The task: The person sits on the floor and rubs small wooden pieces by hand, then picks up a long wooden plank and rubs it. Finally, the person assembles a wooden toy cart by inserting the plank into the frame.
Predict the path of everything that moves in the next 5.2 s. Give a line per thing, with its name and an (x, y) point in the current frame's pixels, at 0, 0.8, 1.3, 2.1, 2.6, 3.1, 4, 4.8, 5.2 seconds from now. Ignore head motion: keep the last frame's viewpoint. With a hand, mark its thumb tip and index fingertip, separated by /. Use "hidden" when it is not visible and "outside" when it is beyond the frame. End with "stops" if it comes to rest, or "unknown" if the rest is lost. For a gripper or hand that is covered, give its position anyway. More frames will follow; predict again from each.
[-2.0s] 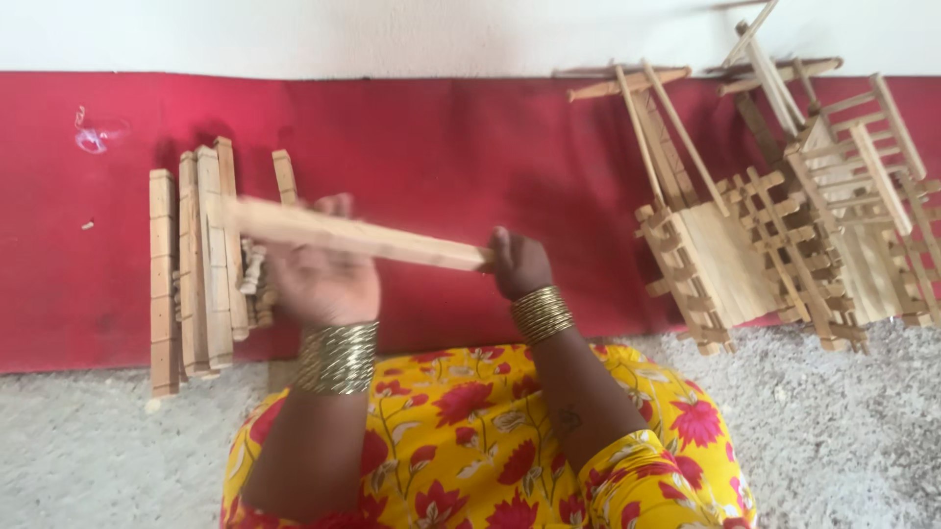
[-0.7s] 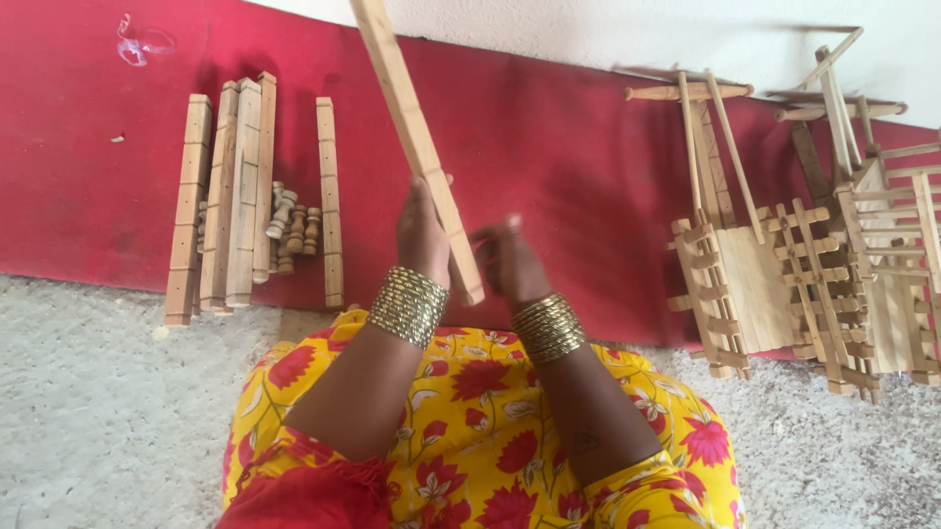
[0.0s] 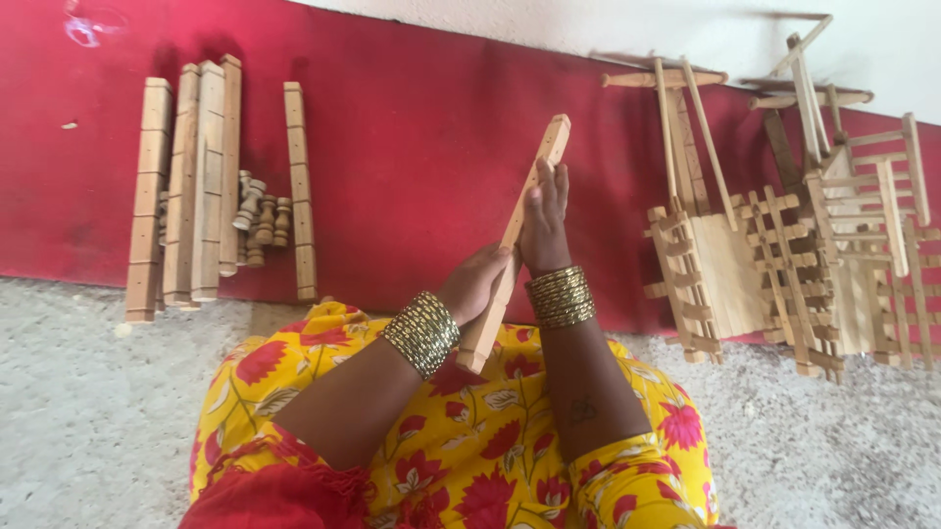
long grooved wooden plank: (516, 240) (524, 267) (513, 263) (552, 301) (429, 199) (277, 177) stops
wooden toy cart with lattice sides and yoke: (725, 262) (725, 262) (725, 262) (725, 262) (725, 262) (725, 262) (728, 275) (735, 271) (689, 257)
left hand: (499, 253)/(510, 265) (509, 266)/(524, 288) (518, 278)/(522, 280) (552, 328)/(556, 340) (457, 184)/(466, 208) (328, 197)/(313, 160) (465, 263)/(459, 229) (612, 246)/(602, 250) (579, 237)/(573, 228)
right hand: (536, 188)/(541, 161) (566, 182)/(567, 145) (537, 180)/(527, 169) (606, 182)/(586, 187) (469, 153)/(448, 171) (317, 212)/(316, 206) (646, 253)/(677, 251) (596, 277)/(608, 271) (563, 276)/(566, 264)

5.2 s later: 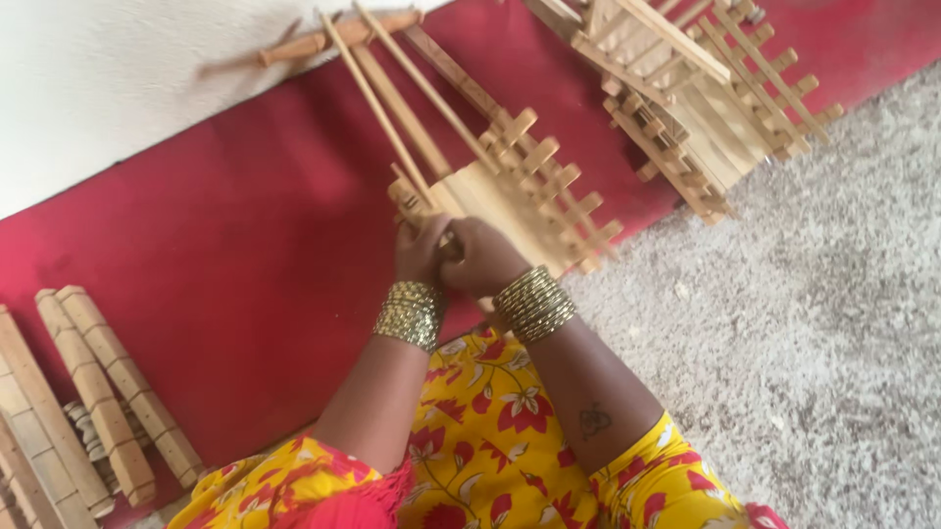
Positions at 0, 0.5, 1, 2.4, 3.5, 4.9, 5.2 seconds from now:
wooden toy cart with lattice sides and yoke: (493, 209) (334, 306) (318, 320) (318, 304) (306, 311) (267, 330) (274, 327)
left hand: (446, 214)/(441, 206) (291, 287)/(296, 289) (304, 265)/(286, 258) (354, 308)/(303, 282) (356, 286)/(315, 268) (325, 275)/(291, 268) (323, 278)/(301, 270)
right hand: (449, 265)/(448, 249) (384, 281)/(378, 274) (413, 263)/(411, 254) (373, 302)/(363, 262) (385, 297)/(366, 268) (355, 269)/(360, 221) (386, 323)/(362, 290)

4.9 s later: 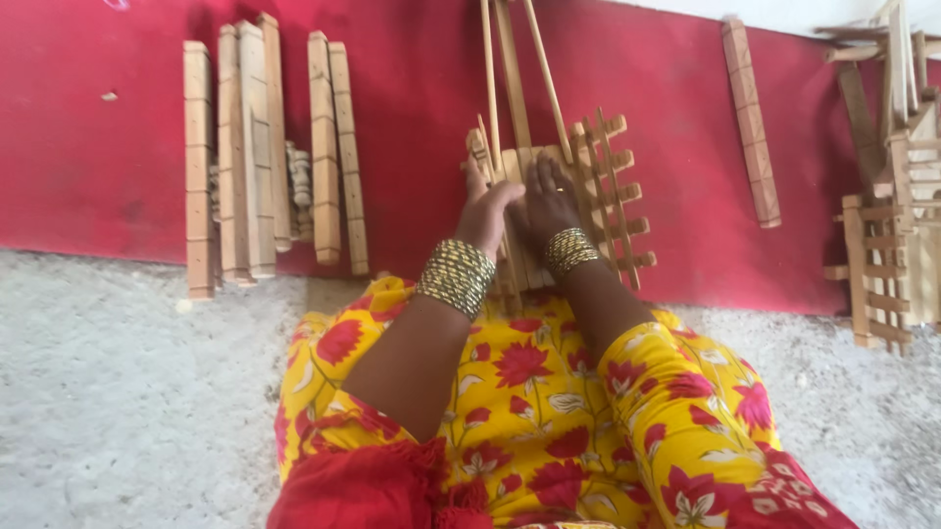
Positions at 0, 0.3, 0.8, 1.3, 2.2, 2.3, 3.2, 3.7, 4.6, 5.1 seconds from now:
left hand: (518, 187)/(466, 161) (515, 188)/(469, 168) (510, 189)/(459, 169) (511, 187)/(458, 165) (515, 183)/(458, 161) (515, 184)/(459, 161) (520, 194)/(459, 167) (523, 192)/(468, 157) (513, 189)/(467, 163) (499, 190)/(460, 167)
right hand: (509, 197)/(535, 161) (508, 258)/(503, 218) (499, 251)/(491, 216) (505, 250)/(495, 210) (505, 258)/(495, 226) (507, 281)/(496, 246) (511, 232)/(525, 199) (520, 219)/(561, 185) (508, 235)/(510, 195) (502, 255)/(501, 214)

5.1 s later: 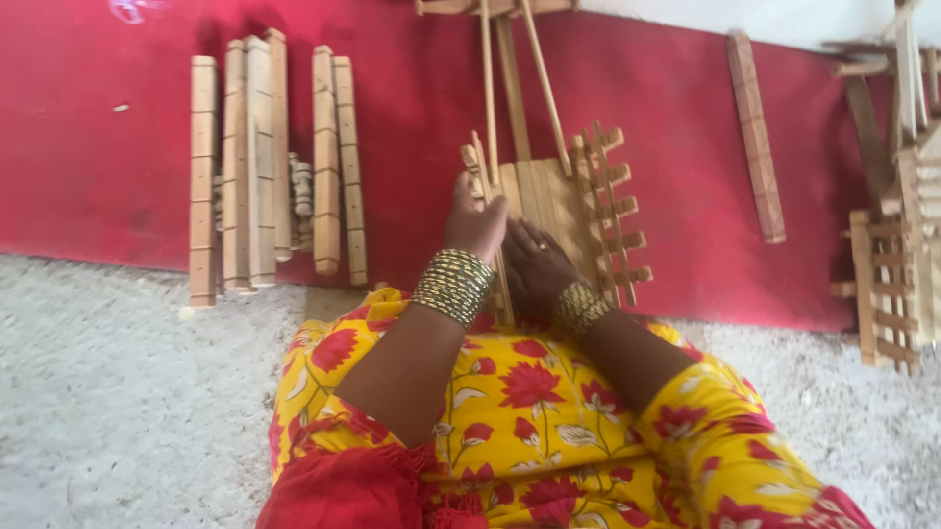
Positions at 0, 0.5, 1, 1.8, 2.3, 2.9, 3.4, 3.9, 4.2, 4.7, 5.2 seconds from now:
left hand: (501, 200)/(463, 176) (470, 192)/(468, 175) (439, 176)/(467, 188) (430, 175)/(456, 180) (437, 178)/(461, 179) (448, 175)/(469, 171) (437, 177)/(456, 164) (444, 166)/(456, 154) (454, 166)/(458, 154) (460, 165)/(461, 154) (463, 163)/(472, 142)
right hand: (503, 265)/(504, 224) (512, 273)/(509, 244) (475, 234)/(473, 196) (448, 171)/(459, 137) (484, 225)/(474, 193) (483, 222)/(482, 186) (466, 210)/(473, 173) (471, 224)/(471, 217) (482, 227)/(487, 208) (488, 237)/(484, 230) (476, 161)/(473, 159)

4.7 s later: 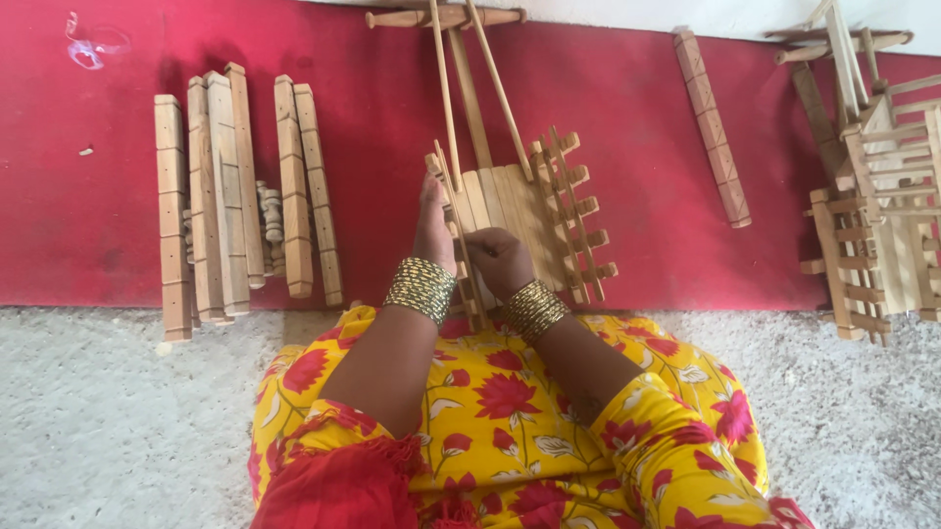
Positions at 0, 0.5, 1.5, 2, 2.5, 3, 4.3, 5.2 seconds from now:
wooden toy cart with lattice sides and yoke: (506, 217) (504, 220) (519, 220) (519, 220) (517, 223) (512, 221) (548, 209) (530, 211)
left hand: (431, 178)/(433, 167) (433, 175)/(442, 155) (493, 183)/(451, 170) (498, 193)/(453, 171) (476, 199)/(447, 179) (467, 195)/(431, 180) (512, 251)/(507, 170) (478, 244)/(476, 173)
right hand: (467, 246)/(461, 239) (448, 173)/(445, 171) (553, 220)/(567, 184) (575, 280)/(567, 249) (542, 166)/(541, 140) (556, 240)/(544, 213) (618, 76)/(588, 88) (591, 30)/(563, 40)

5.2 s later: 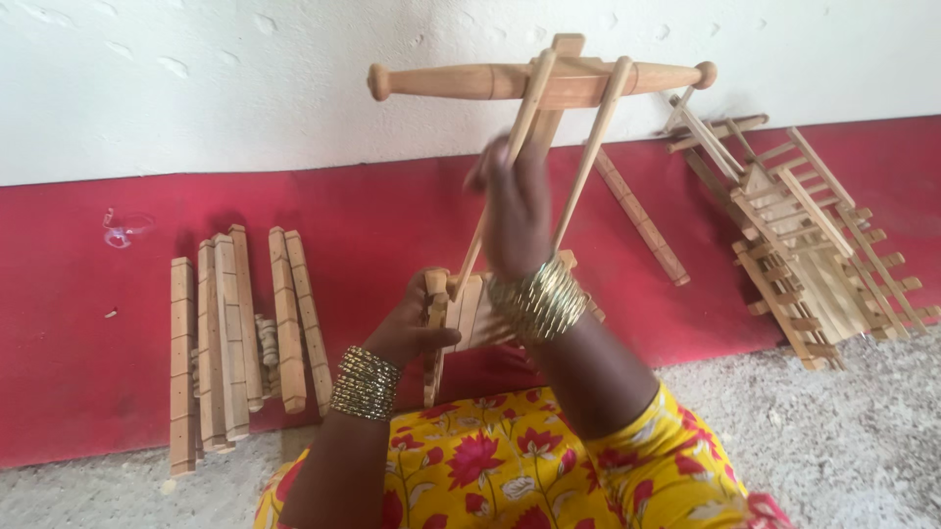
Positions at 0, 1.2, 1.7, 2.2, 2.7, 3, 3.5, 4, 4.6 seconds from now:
wooden toy cart with lattice sides and yoke: (497, 300) (499, 289) (495, 294) (495, 290) (501, 282) (487, 284) (474, 314) (461, 316) (461, 320)
left hand: (455, 337)/(445, 276) (458, 319)/(450, 261) (460, 318)/(450, 256) (461, 314)/(444, 260) (455, 288)/(441, 261) (424, 275)/(420, 261) (389, 269)/(354, 240) (438, 320)/(440, 264) (451, 318)/(440, 246)
right hand: (501, 157)/(483, 167) (635, 174)/(600, 177) (543, 208)/(539, 204) (535, 198)/(542, 205) (592, 228)/(579, 222) (585, 252)/(578, 252) (536, 294)/(527, 293) (493, 287)/(488, 281) (481, 299)/(475, 294)

